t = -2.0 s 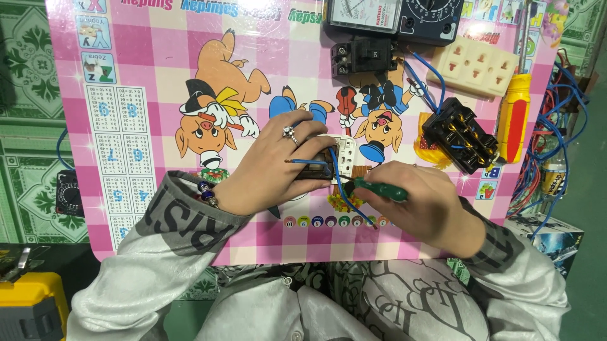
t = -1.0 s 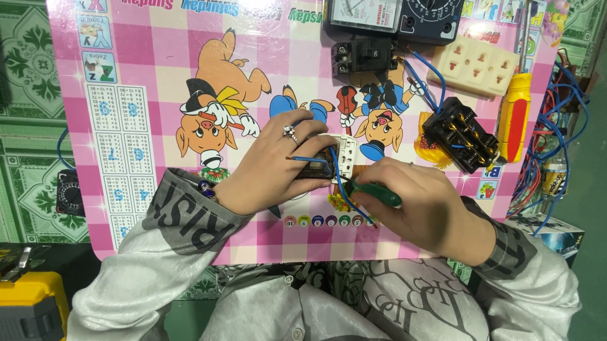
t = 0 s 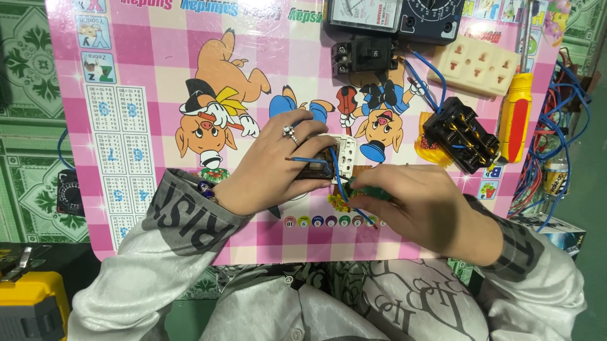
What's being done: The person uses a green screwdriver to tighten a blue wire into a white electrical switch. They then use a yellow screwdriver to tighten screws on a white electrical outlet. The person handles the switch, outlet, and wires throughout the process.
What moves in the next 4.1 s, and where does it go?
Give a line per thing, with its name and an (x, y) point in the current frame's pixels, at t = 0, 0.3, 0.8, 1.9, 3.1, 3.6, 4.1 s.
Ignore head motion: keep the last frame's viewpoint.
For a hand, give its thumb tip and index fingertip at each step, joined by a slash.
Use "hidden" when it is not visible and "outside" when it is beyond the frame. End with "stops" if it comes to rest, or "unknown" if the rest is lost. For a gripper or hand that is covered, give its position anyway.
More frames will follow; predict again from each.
right hand: (351, 205)/(354, 183) (357, 198)/(363, 175) (348, 204)/(354, 187) (360, 203)/(368, 185) (356, 201)/(356, 183) (368, 192)/(367, 176) (361, 192)/(364, 177)

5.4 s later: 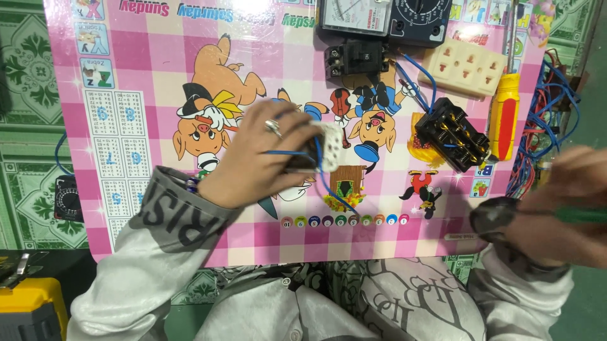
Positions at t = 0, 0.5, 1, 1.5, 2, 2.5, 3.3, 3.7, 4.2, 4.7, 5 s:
green screwdriver: (574, 214) (497, 133) (402, 167) (382, 95) (384, 87) stops
white switch with blue wires: (305, 150) (231, 79) (223, 79) stops
black outlet base with blue wires: (452, 134) (456, 137) (395, 170) (402, 193) (387, 178) (385, 167) (386, 175) (385, 177) hidden hidden hidden
cream outlet cover: (465, 68) (465, 68) (465, 68) (465, 68) (464, 74) (390, 181) (448, 155) (389, 179) (383, 172) (364, 174) (364, 173)
black circuit breaker: (356, 58) (356, 58) (356, 58) (356, 58) (356, 58) (356, 58) (356, 58) (356, 58) (356, 58) (356, 58) (328, 61)
left hand: (322, 176)/(319, 130) (249, 103)/(225, 40) (322, 213)/(323, 208) (339, 187)/(388, 180) (356, 192)/(370, 154) (343, 185)/(365, 146) (350, 185)/(362, 147) (346, 183)/(362, 148) (361, 192)/(368, 158) (358, 197)/(369, 159) (353, 194)/(369, 160)
right hand: (570, 193)/(567, 194) (446, 145)/(483, 116) (376, 198)/(393, 164) (372, 101)/(398, 66) (450, 96)/(491, 53) (383, 200)/(399, 170) (462, 183)/(462, 149) (379, 194)/(407, 169) (366, 208)/(395, 162) (390, 106)/(395, 86) (337, 88)/(352, 64)

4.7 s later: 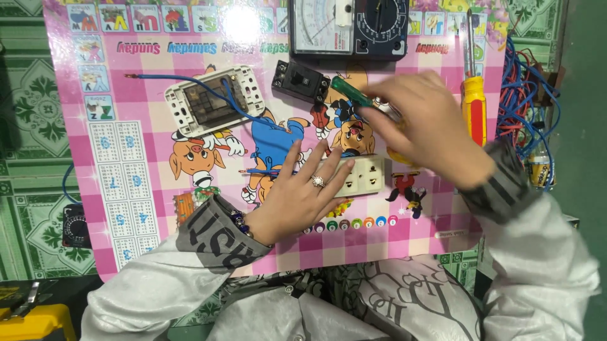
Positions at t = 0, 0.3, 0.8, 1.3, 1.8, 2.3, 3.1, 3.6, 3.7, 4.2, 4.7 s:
black circuit breaker: (301, 82) (301, 80) (339, 57) (287, 93) stops
yellow and red screwdriver: (474, 105) (474, 105) (474, 105) (474, 105) (474, 105) (474, 105) (474, 105) (474, 105) (474, 105) (467, 106) (549, 138)
right hand: (362, 113)/(365, 95) (315, 101)/(326, 79) (362, 63)/(364, 63) (337, 70)/(329, 65) (301, 61)/(323, 70) (375, 176)/(373, 170) (361, 183)/(364, 178) (364, 179)/(366, 175) (364, 179)/(363, 165) (440, 116)/(477, 87) (585, 162)/(552, 105)

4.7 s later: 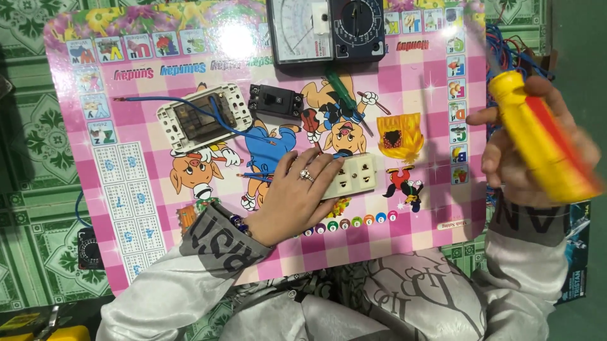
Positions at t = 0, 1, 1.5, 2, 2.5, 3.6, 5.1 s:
yellow and red screwdriver: (531, 118) (468, 179) (466, 189) (447, 193) (437, 188) (440, 191) (433, 203)
left hand: (338, 198)/(339, 160) (339, 198)/(340, 162) (339, 199)/(341, 161) (340, 197)/(341, 160) (339, 199)/(341, 162) (339, 199)/(341, 161) (372, 183)/(373, 172)
right hand: (568, 138)/(530, 86) (423, 184)/(446, 156) (420, 194)/(443, 162) (398, 198)/(408, 166) (449, 201)/(475, 214) (515, 199)/(506, 176) (517, 263)/(523, 222)

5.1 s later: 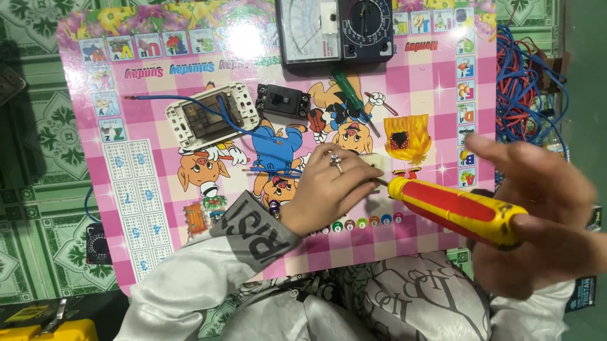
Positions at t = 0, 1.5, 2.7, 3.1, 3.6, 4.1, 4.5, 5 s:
yellow and red screwdriver: (438, 205) (432, 192) (436, 200) (438, 202) (436, 205) (433, 208) (434, 193) (434, 195)
left hand: (377, 184)/(378, 173) (381, 206)/(372, 159) (381, 201)/(374, 158) (382, 202)/(374, 158) (381, 202)/(375, 157) (378, 195)/(376, 158) (378, 195)/(376, 158) (373, 198)/(375, 152)
right hand: (523, 266)/(529, 225) (503, 188)/(472, 151) (444, 239)/(525, 213) (440, 223)/(478, 203) (453, 272)/(505, 217) (458, 225)/(450, 192) (476, 212)/(489, 190) (471, 217)/(498, 205)

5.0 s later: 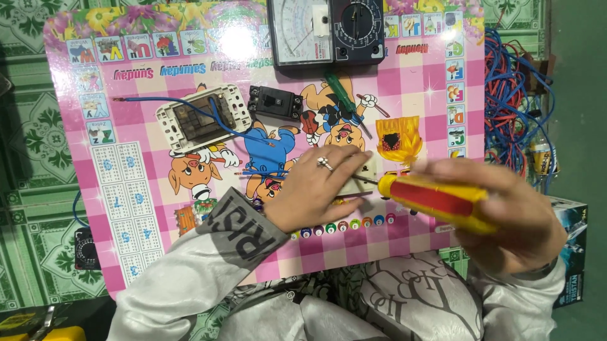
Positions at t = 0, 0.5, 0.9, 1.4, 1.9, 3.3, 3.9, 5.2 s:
black circuit breaker: (275, 103) (275, 103) (275, 103) (275, 103) (275, 103) hidden (268, 101) (241, 80)
yellow and red screwdriver: (424, 197) (423, 201) (430, 199) (430, 205) (433, 210) (590, 182) (456, 99) (454, 102)
left hand: (365, 200)/(367, 154) (364, 196)/(352, 158) (364, 196)/(350, 159) (365, 197)/(350, 158) (367, 195)/(351, 160) (313, 71)/(310, 75) (335, 129)/(331, 114) (300, 93)/(296, 82)
right hand: (460, 218)/(485, 206) (451, 233)/(471, 213) (429, 216)/(486, 219) (431, 214)/(494, 216) (417, 232)/(428, 232) outside (519, 77)/(487, 65) (515, 72)/(488, 61)

